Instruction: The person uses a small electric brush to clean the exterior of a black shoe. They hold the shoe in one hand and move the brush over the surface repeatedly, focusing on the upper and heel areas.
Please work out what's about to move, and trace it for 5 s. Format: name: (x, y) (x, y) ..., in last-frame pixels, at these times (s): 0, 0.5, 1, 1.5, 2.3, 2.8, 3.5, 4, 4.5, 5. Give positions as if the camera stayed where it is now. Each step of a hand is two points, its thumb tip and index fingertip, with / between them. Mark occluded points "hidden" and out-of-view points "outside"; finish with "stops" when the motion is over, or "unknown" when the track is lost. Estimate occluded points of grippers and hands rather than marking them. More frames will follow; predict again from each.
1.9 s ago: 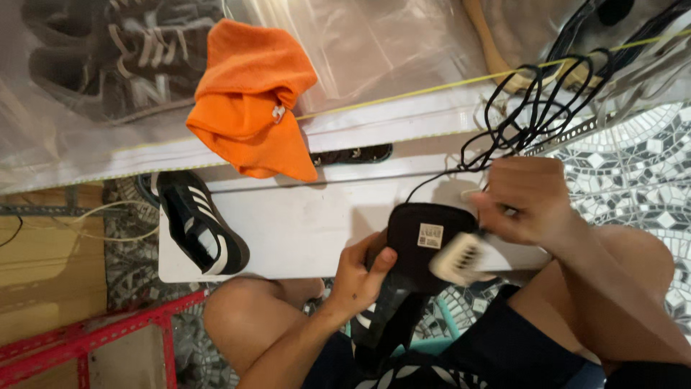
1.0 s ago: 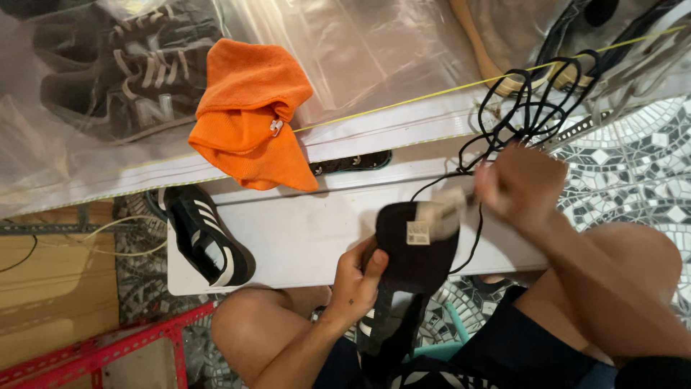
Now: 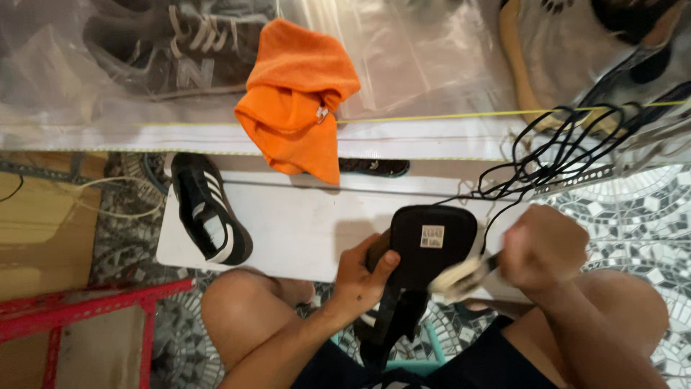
black sneaker with white stripes: (412, 279) (410, 280) (426, 282) (433, 288) (430, 289) (424, 285) (410, 277) (409, 283) (407, 273) (403, 277)
small white-headed brush with black handle: (462, 277) (468, 227) (463, 206) (493, 196) (475, 217) (498, 200) (475, 211) (501, 260) (503, 226) (499, 208)
left hand: (393, 254)/(394, 251) (392, 253)/(399, 249) (415, 270)/(403, 256) (420, 275)/(411, 263) (421, 273)/(410, 265) (412, 268)/(407, 258) (395, 255)/(388, 259) (395, 253)/(394, 254) (388, 244)/(389, 250) (380, 229)/(392, 253)
right hand: (518, 221)/(533, 248) (516, 191)/(534, 220) (510, 180)/(523, 214) (539, 164)/(548, 207) (526, 182)/(537, 215) (554, 168)/(560, 213) (531, 179)/(547, 215) (567, 220)/(561, 241) (570, 191)/(572, 229) (544, 169)/(541, 213)

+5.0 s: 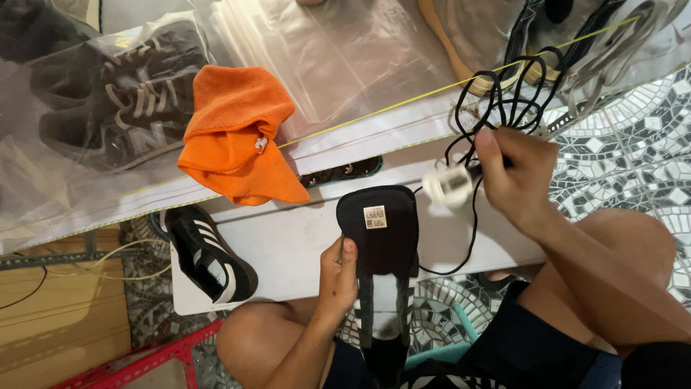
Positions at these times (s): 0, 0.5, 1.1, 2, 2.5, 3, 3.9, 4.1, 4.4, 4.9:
small white-headed brush with black handle: (451, 183) (443, 169) (445, 178) (441, 174) (461, 179) (450, 179) (428, 184) (425, 277) (454, 165) (420, 203)
left hand: (347, 233)/(367, 251) (358, 229)/(372, 252) (358, 240)/(367, 257) (358, 235)/(370, 257) (360, 248)/(371, 257) (356, 232)/(369, 256) (359, 238)/(368, 255) (363, 237)/(369, 259) (358, 234)/(368, 259) (359, 239)/(370, 260)
right hand: (481, 134)/(494, 176) (483, 127)/(483, 167) (426, 198)/(431, 207) (470, 138)/(492, 171) (502, 133)/(507, 159) (483, 144)/(504, 179) (463, 151)/(490, 179) (446, 206)/(482, 207) (485, 130)/(510, 168) (447, 166)/(476, 185)

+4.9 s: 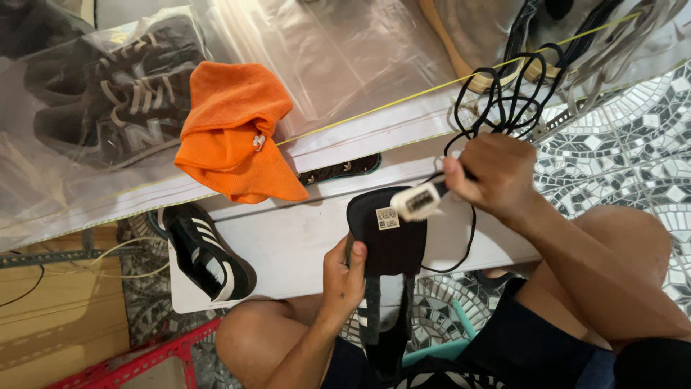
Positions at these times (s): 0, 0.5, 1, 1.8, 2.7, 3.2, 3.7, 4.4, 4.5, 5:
black sneaker with white stripes: (387, 272) (384, 269) (379, 265) (384, 268) (362, 261) (366, 259) (368, 262) (372, 258) (372, 259) (371, 239)
small white-headed brush with black handle: (420, 200) (421, 208) (408, 223) (407, 227) (379, 245) (368, 286) (370, 289) (385, 215) (391, 212) (425, 188)
left hand: (359, 236)/(369, 257) (357, 234)/(365, 256) (353, 233)/(362, 253) (356, 239)/(365, 255) (356, 206)/(354, 208) (352, 233)/(354, 215) (347, 223)/(356, 232) (355, 224)/(359, 225) (358, 225)/(363, 225) (361, 238)/(369, 238)
right hand: (447, 162)/(476, 182) (445, 164)/(474, 192) (439, 182)/(471, 202) (436, 181)/(462, 199) (376, 248)/(370, 223) (382, 229)/(387, 239) (376, 240)/(386, 248) (396, 236)/(415, 188) (402, 233)/(424, 186) (407, 204)/(437, 183)

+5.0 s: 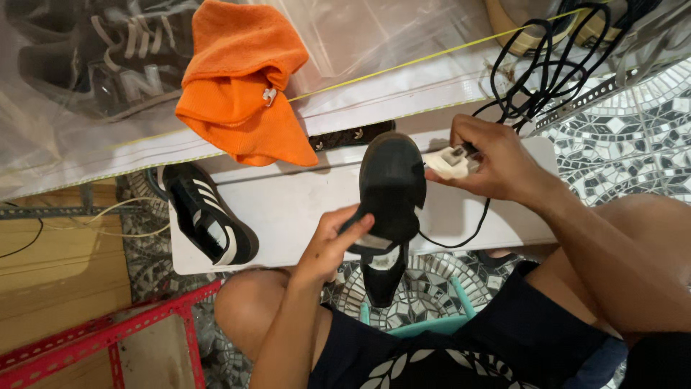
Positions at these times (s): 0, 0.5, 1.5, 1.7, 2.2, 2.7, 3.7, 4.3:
black sneaker with white stripes: (389, 214) (372, 187) (381, 177) (380, 179) (382, 180) (380, 177) (378, 183) (374, 178)
small white-headed brush with black handle: (450, 162) (427, 160) (392, 153) (382, 168) (386, 157) (359, 243) (384, 167) (385, 209)
left hand: (378, 213)/(386, 213) (345, 210)/(354, 219) (317, 191)/(370, 178) (297, 192)/(371, 170) (297, 190)/(380, 172) (287, 192)/(373, 166) (290, 193)/(369, 165) (281, 185)/(375, 155)
right hand: (428, 179)/(464, 157) (402, 162)/(427, 158) (416, 153)/(443, 149) (403, 179)/(436, 177) (406, 147)/(444, 158) (375, 243)/(409, 237) (405, 168)/(442, 180) (411, 198)/(440, 210)

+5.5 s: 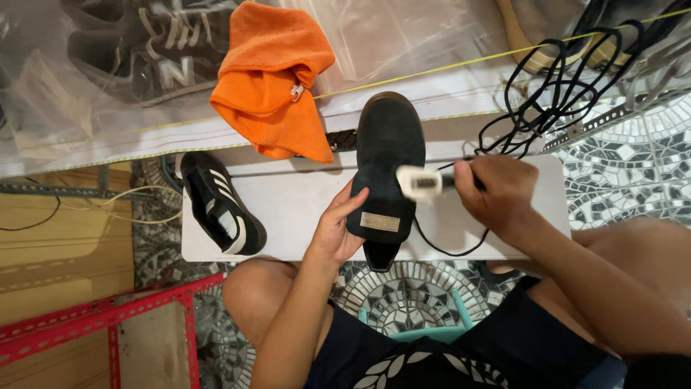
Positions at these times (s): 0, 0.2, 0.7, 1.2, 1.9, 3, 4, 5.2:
small white-headed brush with black handle: (423, 183) (404, 167) (419, 222) (423, 217) (383, 176) (388, 243) (404, 200) (369, 223)
left hand: (362, 193)/(373, 171) (363, 191)/(374, 169) (369, 188)/(381, 165) (371, 188)/(382, 164) (313, 181)/(380, 167) (329, 176)/(384, 161) (345, 188)/(379, 171) (319, 187)/(388, 171)
right hand: (454, 165)/(480, 189) (433, 155)/(460, 180) (445, 214)/(465, 229) (451, 204)/(470, 221) (416, 163)/(440, 186) (420, 222)/(440, 229) (436, 185)/(459, 202) (400, 205)/(422, 223)

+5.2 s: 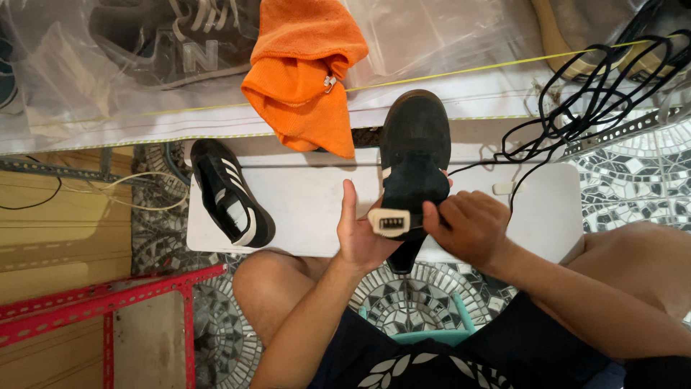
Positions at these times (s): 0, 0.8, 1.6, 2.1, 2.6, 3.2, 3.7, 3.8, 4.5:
small white-headed brush with black handle: (393, 223) (412, 263) (458, 250) (466, 197) (455, 208) (460, 265) (456, 219) (455, 226) (466, 215)
left hand: (344, 183)/(416, 170) (408, 208)/(410, 173) (417, 204)/(425, 163) (399, 212)/(406, 179) (408, 209)/(414, 172) stops
right hand: (427, 206)/(447, 226) (444, 234)/(464, 246) (495, 229)/(508, 240) (500, 174)/(524, 205) (494, 186)/(515, 211) (492, 225)/(515, 239) (485, 190)/(514, 205) (482, 184)/(509, 201) (475, 170)/(506, 179)

